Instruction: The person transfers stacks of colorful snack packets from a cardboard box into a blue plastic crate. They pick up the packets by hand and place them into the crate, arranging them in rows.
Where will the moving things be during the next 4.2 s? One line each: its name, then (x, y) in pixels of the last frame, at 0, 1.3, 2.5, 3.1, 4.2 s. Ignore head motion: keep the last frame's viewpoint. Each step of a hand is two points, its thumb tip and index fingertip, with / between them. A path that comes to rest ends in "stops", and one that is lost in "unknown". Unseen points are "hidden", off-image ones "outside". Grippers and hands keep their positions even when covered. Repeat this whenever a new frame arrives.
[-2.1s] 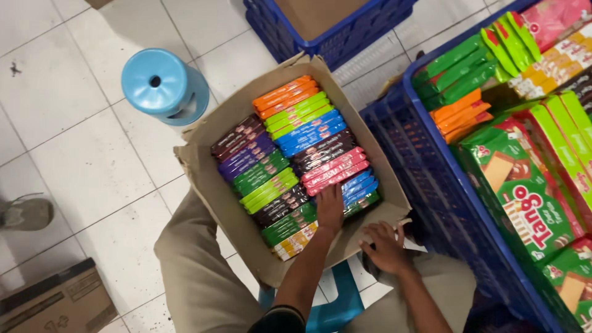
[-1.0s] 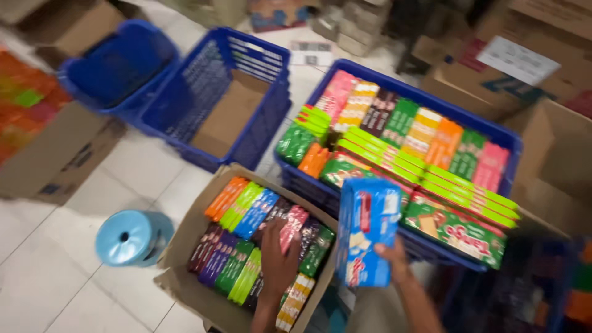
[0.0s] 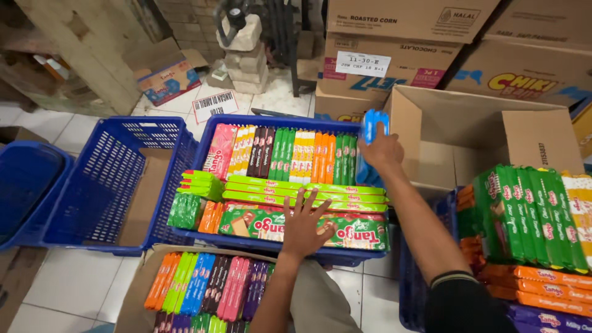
stack of pink wafer packets: (234, 288) (234, 288) (235, 291) (250, 293) (350, 153)
left hand: (337, 230)/(332, 203) (283, 276)/(271, 257) (244, 310)/(225, 307) outside/(191, 321) (343, 226)/(332, 199)
right hand: (359, 141)/(380, 128) (315, 218)/(317, 206) (249, 295)/(248, 290) (269, 290)/(256, 289) (340, 158)/(356, 142)

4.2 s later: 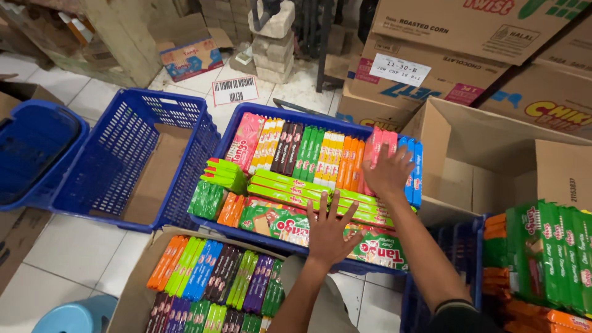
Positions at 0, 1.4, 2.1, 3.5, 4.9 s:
stack of dark brown wafer packets: (223, 273) (223, 273) (224, 266) (362, 143) hidden
left hand: (367, 234)/(359, 205) (235, 299)/(216, 279) (234, 290)/(211, 276) (352, 229)/(348, 204) (212, 287)/(201, 274)
right hand: (369, 163)/(387, 149) (250, 293)/(249, 279) (248, 285)/(249, 272) (344, 146)/(368, 136) (265, 266)/(262, 261)

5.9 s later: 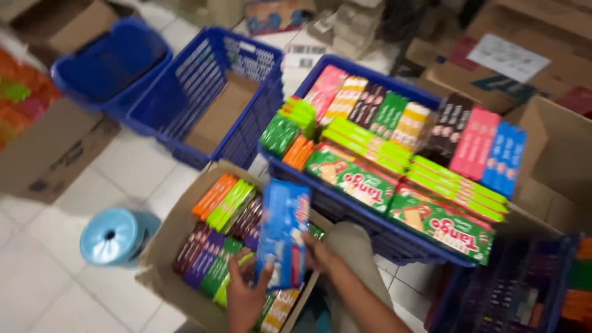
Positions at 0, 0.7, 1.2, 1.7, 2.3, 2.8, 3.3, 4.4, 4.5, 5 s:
stack of blue wafer packets: (283, 234) (420, 99) (412, 118) (409, 116) hidden hidden hidden (428, 115) stops
stack of lime green wafer packets: (230, 205) (230, 205) (230, 205) (230, 205) (230, 205) (234, 201) (236, 210) (387, 88) (389, 92) (396, 111)
left hand: (270, 267)/(251, 255) (397, 185)/(393, 157) (399, 183)/(396, 154) (394, 185)/(387, 153) (255, 256)/(245, 244) (227, 227)/(225, 205) (241, 231)/(224, 223) (382, 186)/(379, 157) (390, 186)/(384, 155) (388, 183)/(383, 156)
right hand: (303, 235)/(285, 234) (412, 85)/(444, 69) (396, 114)/(425, 103) (397, 111)/(422, 98) (296, 234)/(290, 225) (299, 237)/(299, 230) (294, 229)/(297, 225) (378, 86)/(402, 66) (377, 81)/(400, 67) (377, 110)/(410, 95)

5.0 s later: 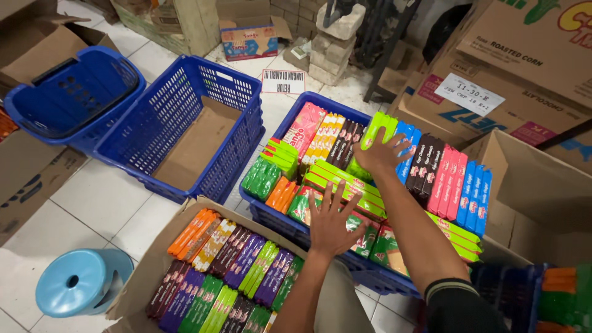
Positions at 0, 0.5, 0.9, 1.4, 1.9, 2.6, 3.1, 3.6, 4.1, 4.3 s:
stack of orange wafer packets: (193, 234) (193, 234) (193, 234) (194, 228) (200, 230) (260, 262) (352, 112) (359, 128) (357, 129) (347, 124)
left hand: (369, 223)/(363, 195) (365, 227)/(355, 196) (265, 277)/(262, 274) (205, 255)/(194, 240) (206, 243)/(196, 230) (209, 303)/(189, 287) (342, 235)/(334, 208) (366, 213)/(359, 183) (365, 213)/(358, 182) (360, 215)/(354, 190)
right hand: (355, 146)/(386, 131) (347, 153)/(371, 134) (284, 267)/(274, 254) (257, 296)/(256, 281) (256, 292)/(256, 278) (278, 262)/(266, 262) (347, 115)/(370, 91) (338, 125)/(356, 111) (331, 131)/(352, 110) (321, 133)/(342, 116)

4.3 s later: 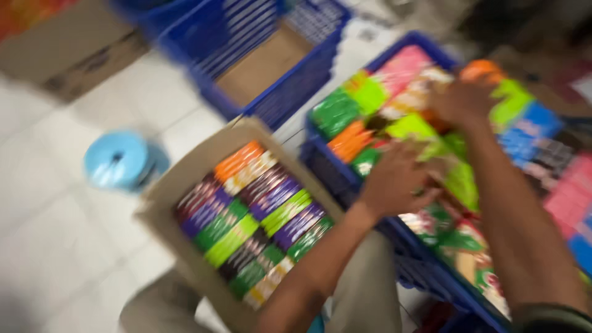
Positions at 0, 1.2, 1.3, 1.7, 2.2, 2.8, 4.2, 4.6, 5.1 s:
stack of yellow and white wafer packets: (268, 282) (268, 282) (268, 282) (257, 279) (255, 269) (273, 231) (439, 80) (442, 68) (442, 68)
left hand: (441, 197)/(448, 166) (265, 278)/(263, 272) (263, 278)/(261, 273) (257, 274)/(256, 270) (272, 281)/(256, 264) (267, 246)/(236, 210) (468, 173)/(454, 126) (443, 175)/(438, 137) (248, 254)/(241, 241)
right hand: (428, 86)/(462, 75) (281, 234)/(282, 221) (280, 233)/(282, 221) (276, 230)/(277, 218) (284, 212)/(289, 202) (315, 229)/(288, 220) (428, 68)/(454, 54) (403, 78)/(410, 66) (303, 191)/(302, 184)

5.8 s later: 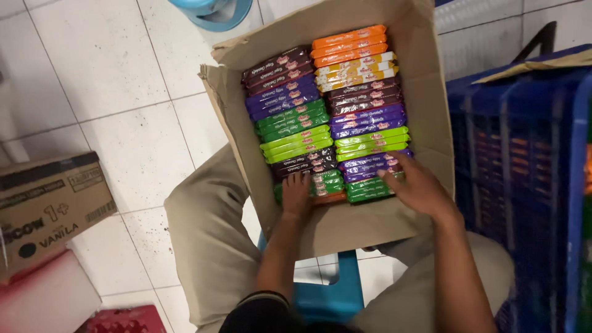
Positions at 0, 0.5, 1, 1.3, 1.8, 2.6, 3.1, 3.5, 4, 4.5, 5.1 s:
stack of green Tango wafer packets: (313, 186) (348, 185) outside outside outside outside outside hidden hidden hidden hidden
left hand: (315, 198)/(309, 176) (345, 207)/(329, 179) (445, 256)/(452, 224) outside outside outside (504, 282)/(531, 254) (352, 311)/(318, 291) (351, 311)/(317, 294) (324, 202)/(321, 173) (309, 187)/(309, 160)
right hand: (382, 176)/(387, 157) (431, 173)/(416, 161) outside outside outside outside outside (355, 247)/(358, 223) (342, 245)/(343, 229) (360, 235)/(363, 222) (359, 241)/(360, 228)

